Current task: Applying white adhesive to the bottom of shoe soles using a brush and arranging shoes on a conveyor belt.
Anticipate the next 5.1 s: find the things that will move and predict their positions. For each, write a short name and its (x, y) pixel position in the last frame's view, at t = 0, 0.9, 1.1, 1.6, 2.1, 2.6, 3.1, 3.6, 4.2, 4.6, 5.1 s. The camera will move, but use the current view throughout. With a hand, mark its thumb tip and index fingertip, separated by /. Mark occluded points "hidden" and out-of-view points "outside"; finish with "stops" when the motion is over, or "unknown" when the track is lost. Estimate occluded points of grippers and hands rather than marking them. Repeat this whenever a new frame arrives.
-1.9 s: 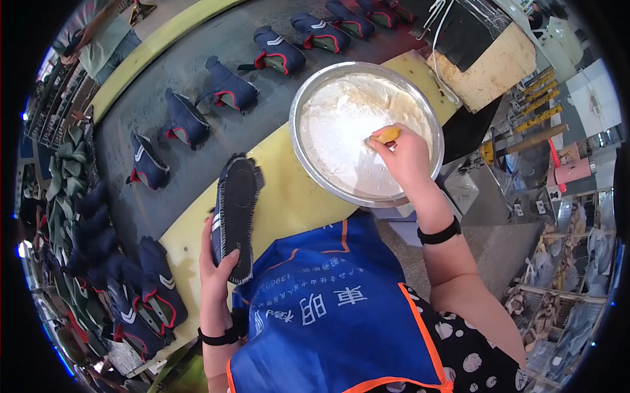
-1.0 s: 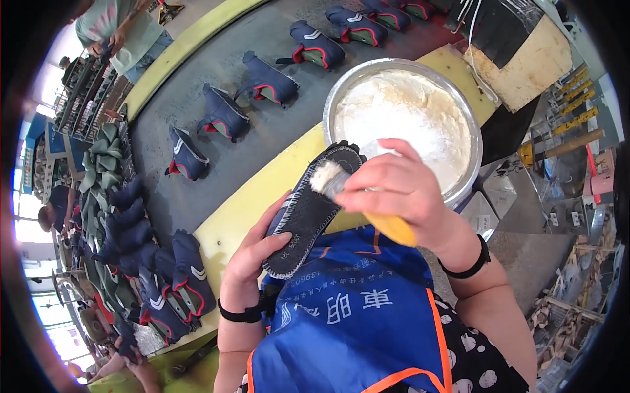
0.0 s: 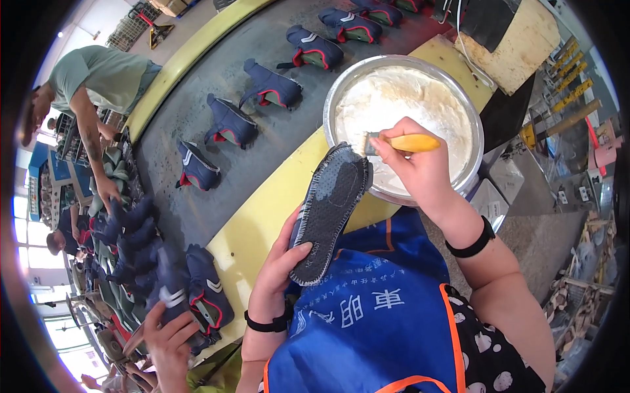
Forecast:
yellow-handled glue brush: (396, 143) (367, 137) (342, 138) (301, 143) (365, 102) (450, 134) (475, 136) (477, 118) (447, 140) (441, 154) (405, 155)
navy shoe with red trim: (329, 213) (319, 226) (311, 222) (305, 221) (310, 226) (193, 220) (179, 198) (186, 190) stops
navy shoe with red trim: hidden hidden hidden hidden hidden hidden hidden (129, 264) (123, 241) (278, 256) (275, 248)
left hand: (310, 247)/(309, 207) (296, 254)/(299, 216) (281, 243)/(293, 216) (271, 236)/(291, 226) (286, 251)/(298, 224) (185, 225)/(206, 213) (198, 202)/(175, 202) (121, 282)/(115, 296) (113, 257)/(116, 259) (235, 260)/(243, 263) (287, 286)/(251, 258)
right hand: (374, 144)/(390, 145) (353, 143)/(370, 141) (331, 147)/(342, 139) (295, 161)/(294, 150) (354, 118)/(354, 109) (451, 128)/(446, 121) (478, 130)/(474, 124) (485, 110)/(480, 101) (451, 131)/(445, 125) (440, 149)/(440, 141) (396, 162)/(403, 156)

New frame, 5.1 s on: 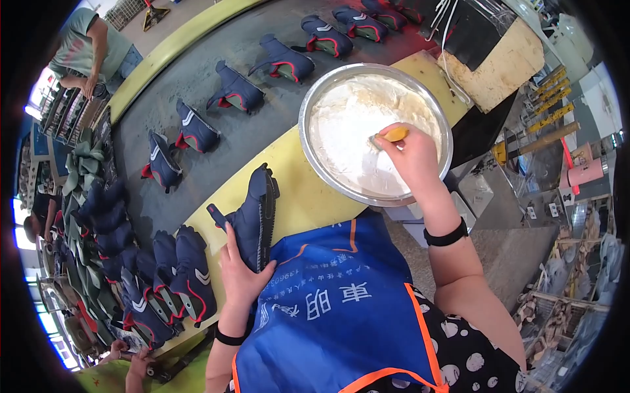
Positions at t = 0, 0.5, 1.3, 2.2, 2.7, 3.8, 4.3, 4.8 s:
yellow-handled glue brush: (388, 137) (405, 135) (338, 147) (341, 200) (332, 150) (273, 161) (288, 156) (323, 187)
navy shoe with red trim: (252, 220) (285, 206) (283, 207) (286, 214) (281, 214) (262, 209) (264, 211) (277, 224)
left hand: (260, 260)/(227, 228) (254, 240)/(251, 206) (254, 237)/(255, 204) (265, 248)/(261, 217) (264, 249)/(259, 215) (227, 223)/(248, 215) (233, 236)/(244, 211) (267, 271)/(256, 222)
right hand: (379, 142)/(385, 137) (398, 137)/(403, 129) (332, 152)/(332, 147) (326, 195)/(347, 204) (323, 152)/(341, 150) (275, 176)/(269, 167) (287, 165)/(291, 155) (309, 187)/(326, 190)

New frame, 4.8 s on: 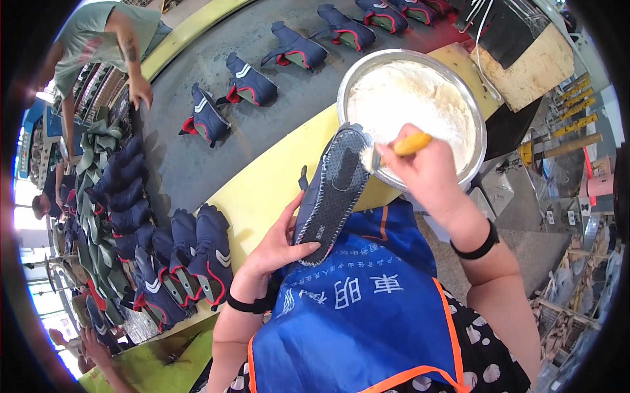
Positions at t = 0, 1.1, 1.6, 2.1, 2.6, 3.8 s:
yellow-handled glue brush: (396, 150) (443, 146) (451, 135) (446, 143) (442, 155) (422, 132)
navy shoe with red trim: (332, 195) (178, 149) (184, 145) stops
navy shoe with red trim: hidden (139, 217) (139, 217) (136, 225) (214, 203) (303, 206)
left hand: (317, 246)/(304, 194) (196, 166)/(177, 160) (124, 238)/(122, 245) (119, 240)/(119, 240) (176, 213)/(177, 221) (268, 236)/(270, 201)
right hand: (382, 149)/(398, 155) (448, 137)/(452, 143) (458, 122)/(458, 128) (450, 134)/(453, 140) (446, 146)/(449, 152) (412, 135)/(417, 128)

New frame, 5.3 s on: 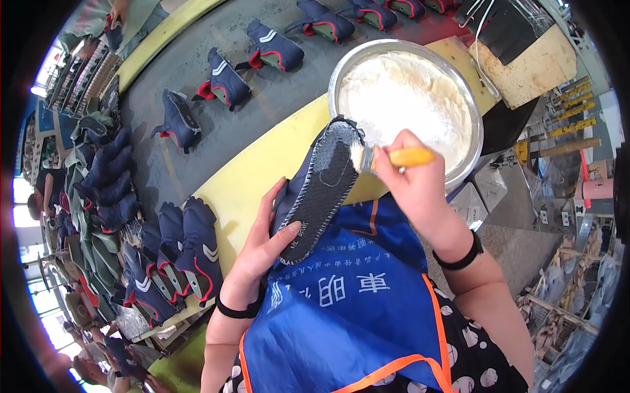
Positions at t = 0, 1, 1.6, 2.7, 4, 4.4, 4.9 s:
yellow-handled glue brush: (392, 157) (305, 126) (345, 102) (360, 210) (429, 163) (411, 161) (426, 152)
navy shoe with red trim: (317, 190) (285, 183) (287, 182) (293, 208) (151, 152) (155, 145) (155, 145)
navy shoe with red trim: (199, 249) (199, 249) (199, 249) (199, 249) (199, 249) (205, 243) (254, 210)
left hand: (297, 224)/(286, 184) (246, 199)/(266, 185) (246, 209)/(261, 179) (269, 249)/(258, 203) (160, 152)/(152, 173) (236, 274)/(209, 278) (258, 236)/(238, 219)
right hand: (377, 152)/(393, 161) (297, 129)/(310, 120) (335, 110)/(338, 104) (350, 205)/(361, 211) (442, 154)/(441, 161) (426, 151)/(425, 157) (422, 147)/(425, 143)

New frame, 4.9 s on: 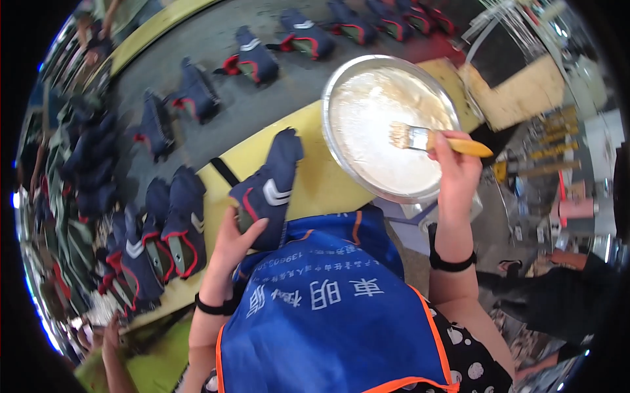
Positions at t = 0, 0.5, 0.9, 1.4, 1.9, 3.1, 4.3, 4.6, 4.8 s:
yellow-handled glue brush: (439, 141) (415, 132) (439, 132) (382, 158) (378, 124) (366, 166) (298, 129) (307, 112) (289, 146)
navy shoe with red trim: (269, 190) (250, 181) (301, 182) (295, 182) (294, 182) (296, 194) (278, 194) (277, 188) (274, 189)
left hand: (267, 220)/(244, 203) (249, 217)/(221, 182) (265, 214)/(262, 177) (267, 214)/(261, 173) (260, 211)/(261, 175) (280, 239)/(266, 192) (256, 228)/(261, 191) (245, 216)/(253, 185) (241, 214)/(250, 184)
right hand: (437, 136)/(438, 135) (406, 133)/(413, 130) (428, 130)/(435, 126) (387, 159)/(385, 151) (368, 131)/(369, 120) (353, 159)/(372, 173) (286, 133)/(304, 126) (293, 134)/(295, 121) (291, 159)/(284, 147)

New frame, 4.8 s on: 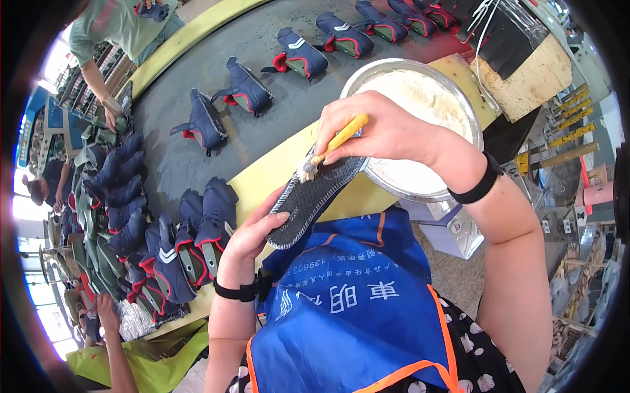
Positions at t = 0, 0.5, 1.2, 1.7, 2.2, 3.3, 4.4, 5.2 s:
yellow-handled glue brush: (332, 145) (436, 76) (497, 112) (485, 112) (486, 105) (475, 122) (440, 136) (432, 127)
navy shoe with red trim: (315, 192) (312, 189) (176, 150) (187, 150) stops
navy shoe with red trim: (128, 234) (128, 234) (128, 234) (128, 234) (128, 234) (137, 191) (271, 194) (312, 195)
left hand: (285, 215)/(291, 188) (271, 210)/(297, 204) (192, 158)/(163, 163) (62, 161)/(232, 78) (261, 233)/(280, 179) (120, 201)/(123, 199) (288, 234)/(246, 195) (279, 232)/(284, 186)
right hand: (335, 157)/(327, 147) (429, 76)/(427, 72) (505, 109)/(502, 104) (495, 110)/(491, 105) (500, 100)/(486, 97) (483, 111)/(472, 111) (435, 133)/(438, 130) (424, 130)/(427, 126)

